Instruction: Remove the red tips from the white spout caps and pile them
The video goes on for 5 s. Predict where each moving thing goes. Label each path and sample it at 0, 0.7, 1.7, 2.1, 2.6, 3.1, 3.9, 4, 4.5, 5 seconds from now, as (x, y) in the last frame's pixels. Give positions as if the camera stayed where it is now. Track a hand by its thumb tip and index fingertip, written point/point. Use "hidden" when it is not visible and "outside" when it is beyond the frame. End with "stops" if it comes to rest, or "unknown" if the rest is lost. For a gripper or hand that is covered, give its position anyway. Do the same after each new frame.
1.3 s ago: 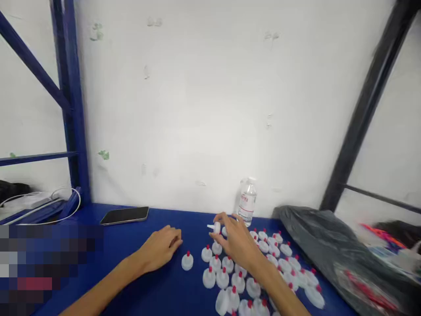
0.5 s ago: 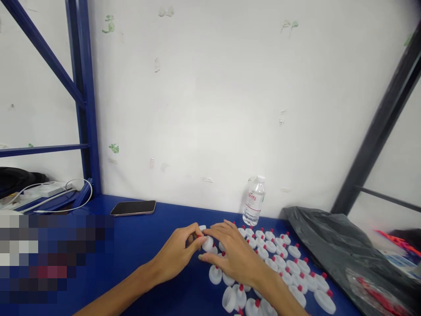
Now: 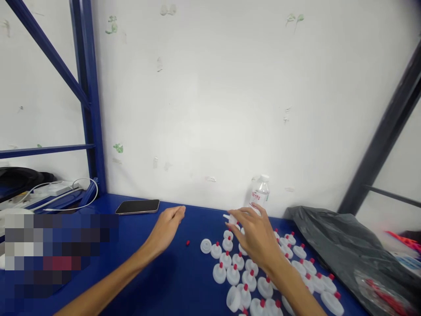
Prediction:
white spout cap: (232, 219) (209, 236) stops
white spout cap: (216, 251) (213, 253) (210, 233) (209, 236) (211, 235) (227, 225) (217, 248) stops
white spout cap: hidden hidden hidden hidden hidden hidden (228, 237) (228, 231) (216, 244) (215, 238)
small red tip: (218, 243) (215, 245) (206, 237) (202, 234) hidden hidden (181, 247) hidden hidden hidden
small red tip: hidden hidden hidden hidden hidden hidden (230, 232) (231, 223) hidden hidden
left hand: (186, 208)/(180, 223) (192, 228)/(190, 240) (207, 223)/(194, 241) (208, 224)/(194, 236) (209, 226)/(196, 244) (184, 209)/(174, 220) (189, 218)/(187, 230) (192, 219)/(191, 229) (207, 242)/(204, 254) (213, 228)/(203, 246)
right hand: (227, 223)/(223, 215) (212, 250)/(216, 248) (212, 239)/(206, 226) (213, 236)/(204, 227) (208, 244)/(207, 229) (228, 228)/(227, 220) (231, 232)/(230, 234) (231, 226)/(230, 227) (210, 257)/(209, 234) (209, 242)/(208, 232)

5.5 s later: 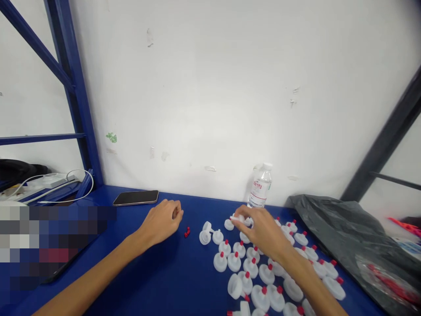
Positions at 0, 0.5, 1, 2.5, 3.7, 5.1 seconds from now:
white spout cap: (238, 219) (230, 231) hidden (228, 235) stops
white spout cap: (229, 225) (229, 225) (222, 232) (230, 220) stops
white spout cap: hidden hidden hidden (246, 237) (215, 238) hidden
left hand: (181, 210)/(176, 216) (187, 210)/(182, 225) (206, 230)/(205, 226) (183, 216)/(181, 229) (210, 229)/(201, 247) (190, 212)/(187, 226)
right hand: (236, 217)/(237, 218) (231, 221)/(226, 230) (222, 235)/(213, 228) (240, 231)/(243, 232) (209, 249)/(208, 235) (246, 213)/(245, 215)

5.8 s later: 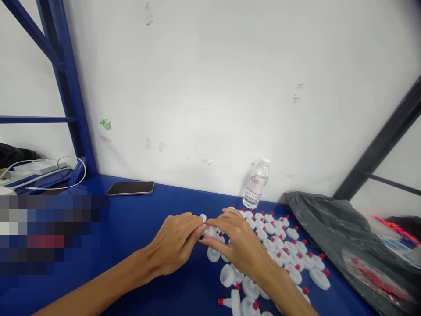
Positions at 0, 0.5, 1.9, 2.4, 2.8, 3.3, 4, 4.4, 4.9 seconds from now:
white spout cap: (210, 231) (234, 216) hidden hidden hidden hidden hidden hidden hidden
white spout cap: hidden hidden (218, 229) (209, 224) (215, 237) (252, 200) hidden hidden hidden
white spout cap: hidden hidden hidden hidden hidden hidden hidden (233, 212) (213, 231)
small red tip: hidden hidden (210, 232) (200, 222) (201, 233) hidden hidden hidden hidden
left hand: (205, 227)/(197, 241) (179, 213)/(177, 221) (205, 236)/(208, 234) (201, 230)/(203, 229) (205, 235)/(201, 242) (179, 199)/(173, 210) (178, 208)/(177, 220) (191, 210)/(192, 213) (204, 229)/(198, 242)
right hand: (203, 243)/(204, 229) (229, 218)/(232, 214) (208, 238)/(204, 227) (216, 235)/(207, 218) (207, 242)/(202, 230) (249, 200)/(251, 195) (235, 213)/(229, 209) (231, 215)/(226, 210) (210, 242)/(208, 230)

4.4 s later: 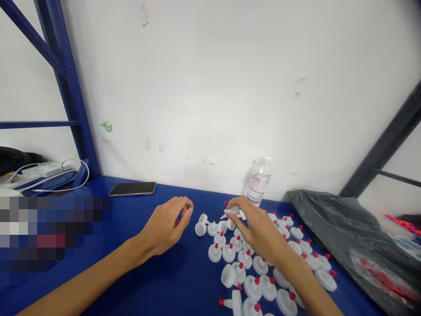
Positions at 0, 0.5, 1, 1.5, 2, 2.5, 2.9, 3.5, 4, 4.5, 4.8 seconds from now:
white spout cap: (233, 212) (212, 231) (243, 201) (244, 216) hidden hidden hidden hidden hidden hidden hidden
white spout cap: (220, 240) (220, 240) (220, 240) (220, 240) (219, 239) (217, 228) (211, 230) (207, 224) (249, 198) (218, 237) hidden
small red tip: hidden hidden hidden (221, 233) (217, 232) (212, 231) (201, 232) hidden hidden hidden hidden
left hand: (191, 209)/(192, 213) (203, 229)/(197, 241) (185, 195)/(174, 211) (173, 209)/(173, 214) (176, 202)/(176, 215) (204, 233)/(200, 234) (201, 225)/(199, 239) (204, 208)/(193, 231) (175, 190)/(162, 200) (165, 210)/(165, 215) (171, 205)/(167, 217)
right hand: (231, 214)/(226, 210) (210, 241)/(207, 230) (243, 207)/(234, 203) (239, 217)/(238, 214) (221, 235)/(222, 239) (216, 233)/(211, 228) (206, 246)/(205, 221) (211, 231)/(203, 217) (245, 206)/(241, 192) (222, 235)/(220, 232) (213, 251)/(214, 252)

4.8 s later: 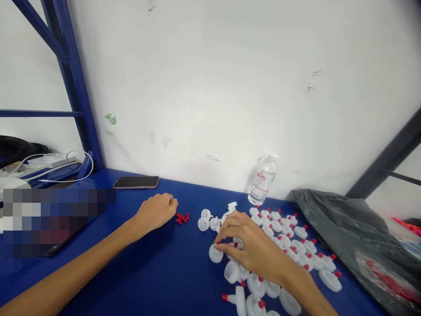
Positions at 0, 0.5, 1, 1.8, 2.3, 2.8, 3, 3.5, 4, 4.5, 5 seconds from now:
clear water bottle: (262, 181) (262, 181) (262, 181) (262, 181) (262, 181) (262, 181) (262, 181) (263, 179) (228, 192) (232, 187) (232, 187)
white spout cap: (216, 253) (202, 239) (191, 222) (217, 228) (208, 222) (217, 237) (212, 247) (187, 236) stops
white spout cap: hidden hidden hidden hidden hidden hidden hidden hidden hidden (243, 230) (227, 211)
small red tip: (216, 245) (210, 234) (208, 229) (206, 222) hidden hidden hidden hidden hidden hidden hidden
left hand: (175, 200)/(170, 212) (206, 217)/(195, 233) (200, 221)/(199, 212) (213, 223)/(208, 232) (208, 211)/(191, 224) (178, 198)/(176, 208) (172, 205)/(175, 210) (176, 204)/(176, 211) (181, 200)/(177, 211) (181, 198)/(179, 209) (192, 200)/(194, 204)
right hand: (218, 247)/(218, 247) (218, 231)/(210, 236) (219, 233)/(212, 234) (212, 237)/(208, 218) (214, 226)/(208, 212) (215, 248)/(211, 231) (215, 243)/(211, 229) (263, 182)/(277, 177) (232, 190)/(232, 182) (240, 220)/(240, 220) (231, 206)/(228, 209)

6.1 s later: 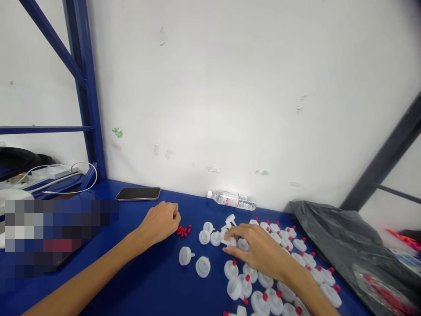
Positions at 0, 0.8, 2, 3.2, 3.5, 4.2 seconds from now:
white spout cap: (231, 269) (226, 236) (217, 244) hidden hidden hidden
white spout cap: hidden hidden hidden (236, 230) (219, 246) (235, 221)
small red tip: hidden hidden hidden (233, 223) (211, 241) hidden
left hand: (176, 213)/(173, 220) (199, 221)/(195, 231) (176, 215)/(175, 223) (197, 216)/(194, 227) (213, 247)/(210, 248) (193, 202)/(182, 218)
right hand: (226, 248)/(224, 242) (227, 234)/(225, 235) (214, 253)/(212, 235) (234, 229)/(233, 226) (213, 260)/(217, 242) (234, 228)/(230, 213)

